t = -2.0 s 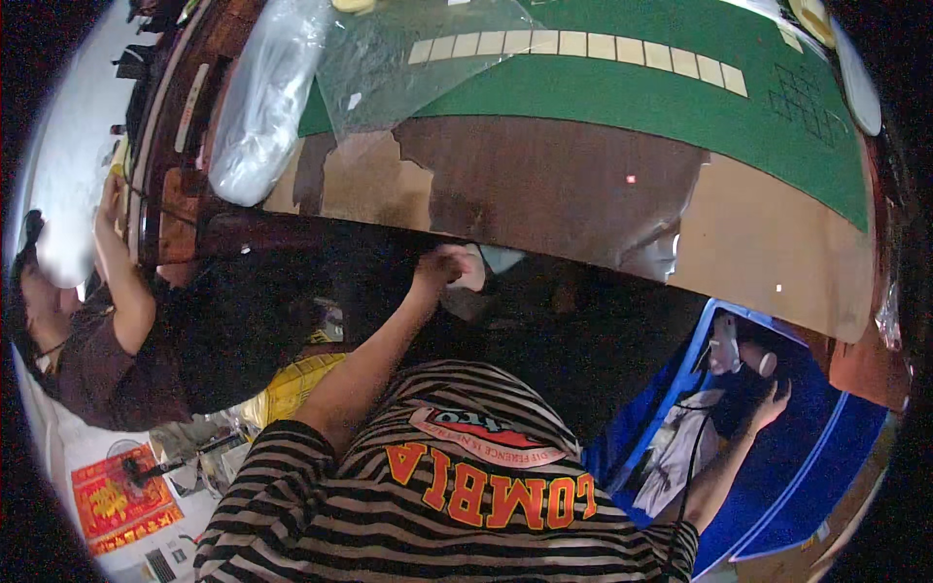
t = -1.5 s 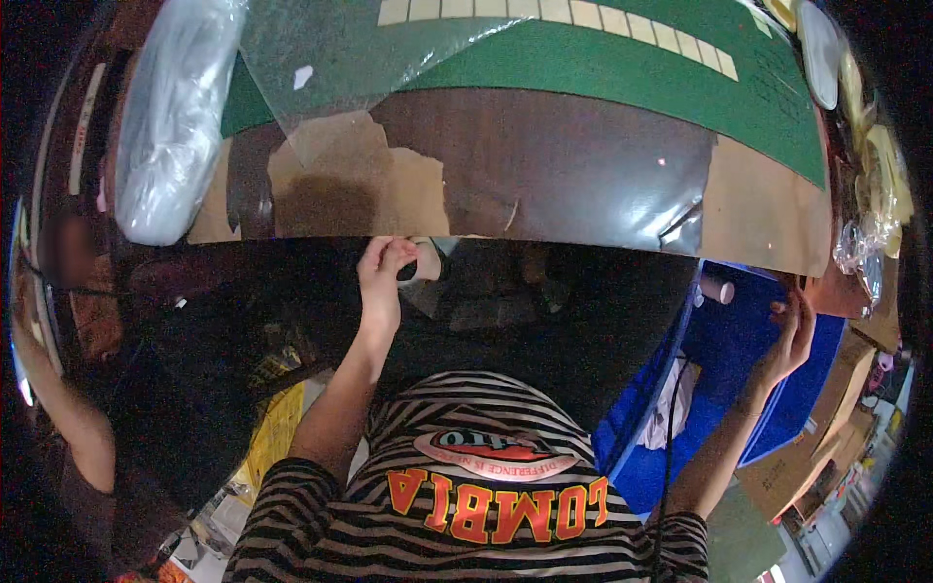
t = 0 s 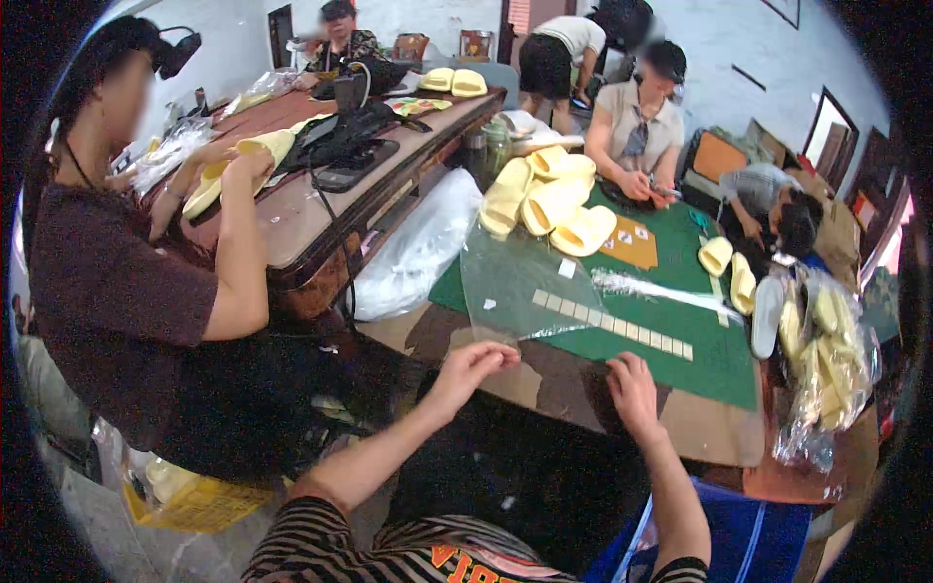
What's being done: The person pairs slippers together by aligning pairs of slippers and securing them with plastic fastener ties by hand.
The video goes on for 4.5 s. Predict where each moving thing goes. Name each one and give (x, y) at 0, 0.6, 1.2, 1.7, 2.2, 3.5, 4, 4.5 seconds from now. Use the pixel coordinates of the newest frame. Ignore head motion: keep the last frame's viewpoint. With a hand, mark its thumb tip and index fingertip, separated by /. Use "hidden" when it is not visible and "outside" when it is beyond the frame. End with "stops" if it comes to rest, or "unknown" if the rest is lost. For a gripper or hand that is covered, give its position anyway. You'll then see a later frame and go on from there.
clear plastic bag: (528, 284) (535, 288) (549, 348) (643, 367) (783, 292) (630, 239) stops
yellow slipper: (555, 203) (555, 203) (555, 203) (555, 203) (555, 203) (531, 252) (570, 360) (589, 364)
yellow slipper: (583, 230) (583, 230) (583, 230) (583, 230) (583, 230) (589, 282) (592, 320) (614, 329)
left hand: (504, 355)/(516, 353) (533, 338)/(527, 297) (544, 413)/(549, 378) (541, 381)/(546, 356) (559, 397)/(570, 378) (567, 392)/(574, 382) (571, 365)/(584, 332) (605, 352)/(618, 338)
right hand: (612, 379)/(614, 362) (609, 380)/(612, 359) (590, 386)/(599, 349) (692, 408)/(689, 393) (810, 310)/(811, 290) (566, 268)/(561, 252) (627, 327)/(618, 313) (664, 302)/(661, 285)

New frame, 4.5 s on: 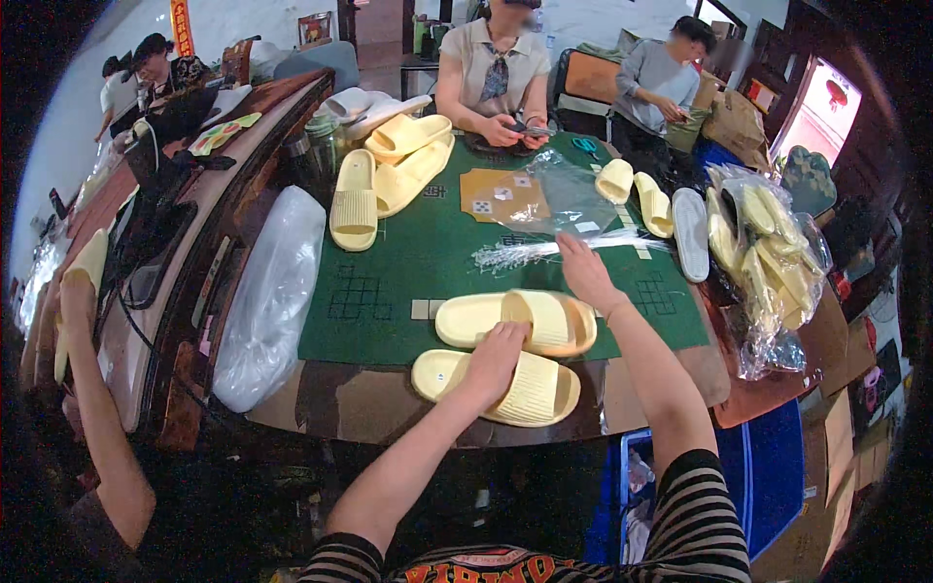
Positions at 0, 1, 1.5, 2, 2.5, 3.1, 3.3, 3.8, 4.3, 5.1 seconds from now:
yellow slipper: (497, 388) (492, 413) stops
yellow slipper: (516, 322) (492, 350) (497, 346) (495, 345) (504, 342) (493, 346) (493, 346) (493, 346) (493, 346) (480, 341)
thin white plastic fastener tie: hidden hidden hidden hidden hidden (583, 391) (551, 403) (554, 381) (586, 335) (543, 323)
left hand: (514, 351)/(524, 331) (501, 379)/(508, 363) (497, 373)/(510, 365) (487, 375)/(499, 364) (490, 361)/(499, 355) (481, 406)/(484, 397) (497, 403)/(503, 389) (486, 406)/(491, 397) (419, 334)/(417, 328) (489, 322)/(490, 322)
right hand: (567, 263)/(559, 244) (547, 280)/(534, 270) (533, 284)/(528, 277) (528, 284)/(521, 273) (669, 326)/(670, 321) (615, 370)/(607, 373) (579, 377)/(570, 383) (576, 368)/(559, 363) (583, 339)/(570, 338) (540, 329)/(532, 331)

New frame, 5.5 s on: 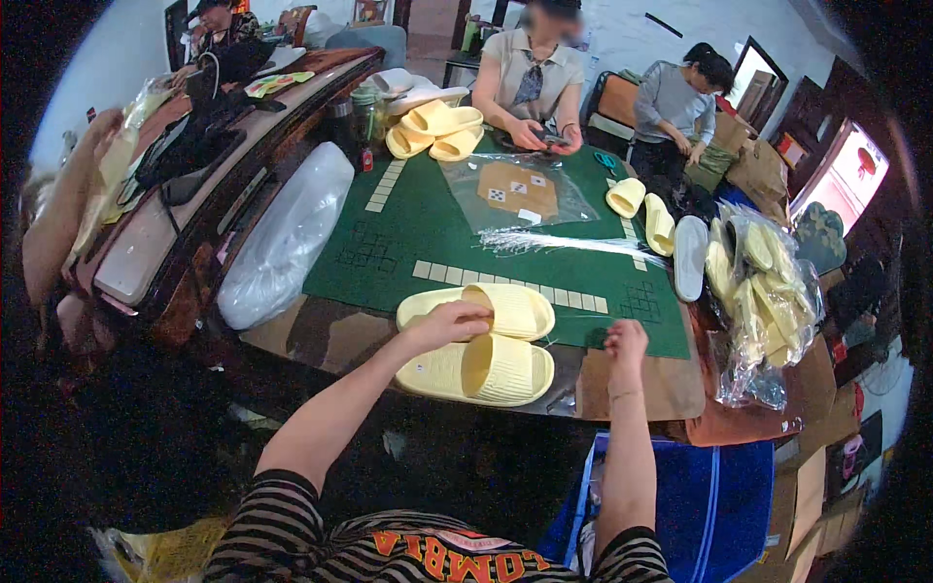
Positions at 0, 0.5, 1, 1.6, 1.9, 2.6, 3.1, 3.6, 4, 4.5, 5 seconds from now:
yellow slipper: (475, 369) (471, 329) (388, 270) stops
yellow slipper: (478, 312) (455, 274) (356, 234) stops
light gray slipper: (690, 258) (690, 258) (690, 258) (701, 263) (691, 219) (538, 382) (551, 330) (490, 285) (483, 291) (492, 281) (488, 316)
light gray slipper: hidden hidden hidden hidden hidden (570, 301) (570, 301) (540, 323) (544, 349) (574, 347) (564, 346)
thin white plastic fastener tie: (583, 318) hidden hidden (607, 395) (629, 339) (565, 463) (574, 455) (528, 407) (495, 371) hidden hidden
left hand: (487, 327)/(489, 317) (462, 297)/(472, 286) (459, 267)/(468, 244) (507, 310)/(509, 284) (502, 308)/(502, 284) (493, 261)/(496, 252) (494, 263)/(508, 289) (443, 271)/(452, 274) (441, 308)/(453, 308) (453, 303)/(480, 283) (474, 384)/(472, 411)
right hand: (621, 319)/(618, 323) (684, 351)/(678, 351) (684, 357)/(678, 358) (697, 299)/(695, 309) (703, 237)/(702, 244) (620, 405)/(616, 387) (636, 359)/(636, 340) (541, 329)/(549, 318) (558, 344)/(555, 353) (590, 345)/(588, 356) (591, 336)/(588, 333)

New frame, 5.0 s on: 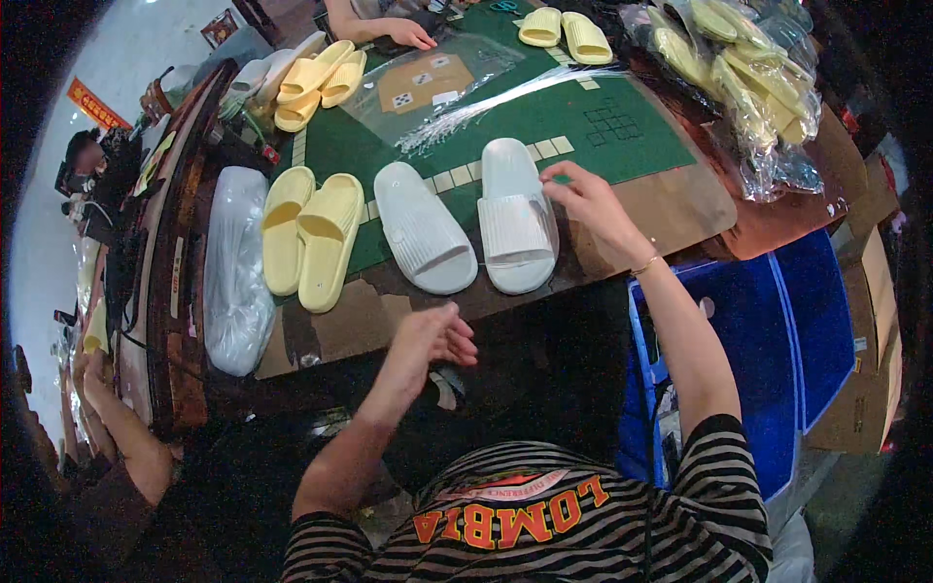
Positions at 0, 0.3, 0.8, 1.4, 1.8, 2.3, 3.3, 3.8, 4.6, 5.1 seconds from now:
light gray slipper: (424, 229) (416, 231) (473, 200) (435, 211) (435, 211) (435, 211) (432, 216) (425, 214) (442, 205) (442, 206)
light gray slipper: (516, 216) (516, 216) (469, 259) (459, 262) stops
thin white plastic fastener tie: hidden hidden hidden (513, 229) (516, 220) (582, 222) hidden hidden hidden hidden
left hand: (449, 305)/(466, 331) (398, 210)/(419, 181) (451, 226)/(453, 213) (462, 255)/(463, 243) (472, 256)/(470, 257) (355, 225)/(365, 226) (441, 193)/(444, 193) (437, 192)/(439, 192) (436, 191)/(446, 187) (441, 224)/(446, 213)
right hand: (548, 186)/(547, 183) (588, 201)/(574, 203) (603, 207)/(602, 207) (521, 231)/(522, 229) (522, 235)/(522, 229) (603, 208)/(605, 215) (492, 176)/(483, 176) (485, 178)/(483, 185) (644, 151)/(634, 152) (687, 166)/(685, 163)

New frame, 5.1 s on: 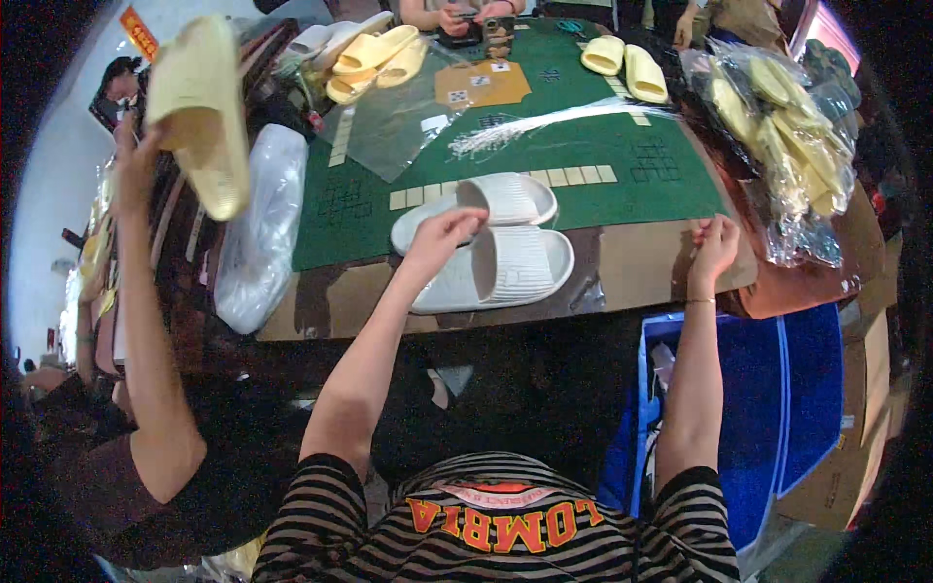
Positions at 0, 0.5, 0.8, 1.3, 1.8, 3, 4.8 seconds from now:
light gray slipper: (481, 207) (409, 168) (327, 190) stops
light gray slipper: (491, 270) (435, 213) (366, 205) stops
yellow slipper: hidden hidden hidden hidden hidden (418, 130) (468, 213)
yellow slipper: hidden hidden hidden hidden hidden (503, 92) (449, 273)
left hand: (477, 223)/(484, 214) (397, 186)/(407, 168) (355, 193)/(338, 170) (462, 203)/(452, 179) (470, 189)/(457, 169) (422, 178)/(427, 174) (501, 323)/(497, 313)
right hand: (717, 218)/(716, 215) (703, 214)/(703, 205) (705, 210)/(698, 207) (587, 68)/(578, 59) unknown

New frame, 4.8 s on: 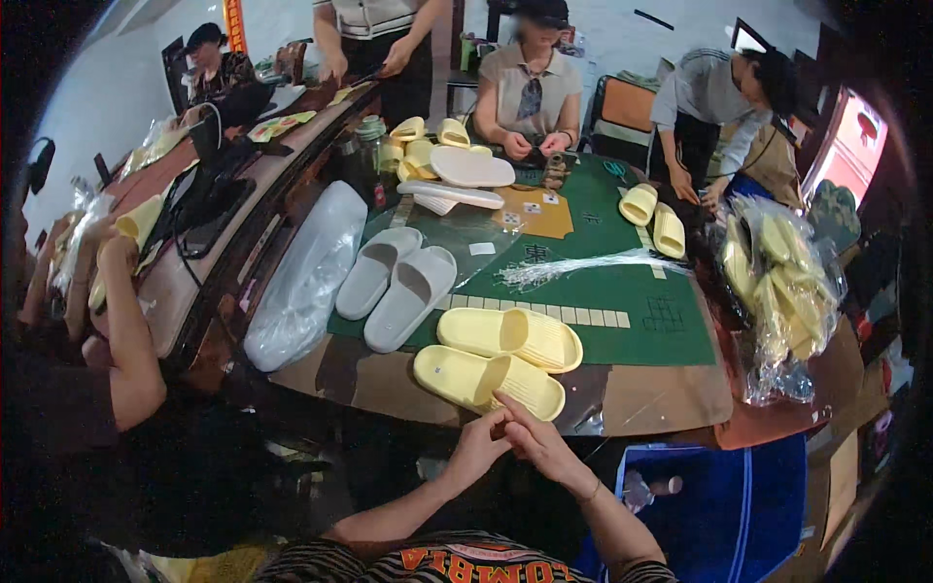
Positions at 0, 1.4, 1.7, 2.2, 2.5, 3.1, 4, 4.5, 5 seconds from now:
thin white plastic fastener tie: hidden (551, 406) (543, 403) (611, 416) (590, 387) (556, 340) (558, 334) hidden hidden
left hand: (517, 433)/(515, 424) (514, 393)/(522, 381) (501, 390)/(503, 382) (441, 319)/(442, 319) (463, 309)/(458, 301) (515, 350)/(531, 342) (521, 341)/(526, 338) (515, 335)/(521, 329) (499, 353)/(502, 344)
right hand: (507, 426)/(501, 391) (553, 410)/(554, 404) (546, 406)/(548, 403) (623, 422)/(624, 421) (644, 378)/(643, 382) (559, 348)/(555, 342) (557, 343)/(557, 345) (693, 350)/(688, 352) (680, 364)/(676, 364)

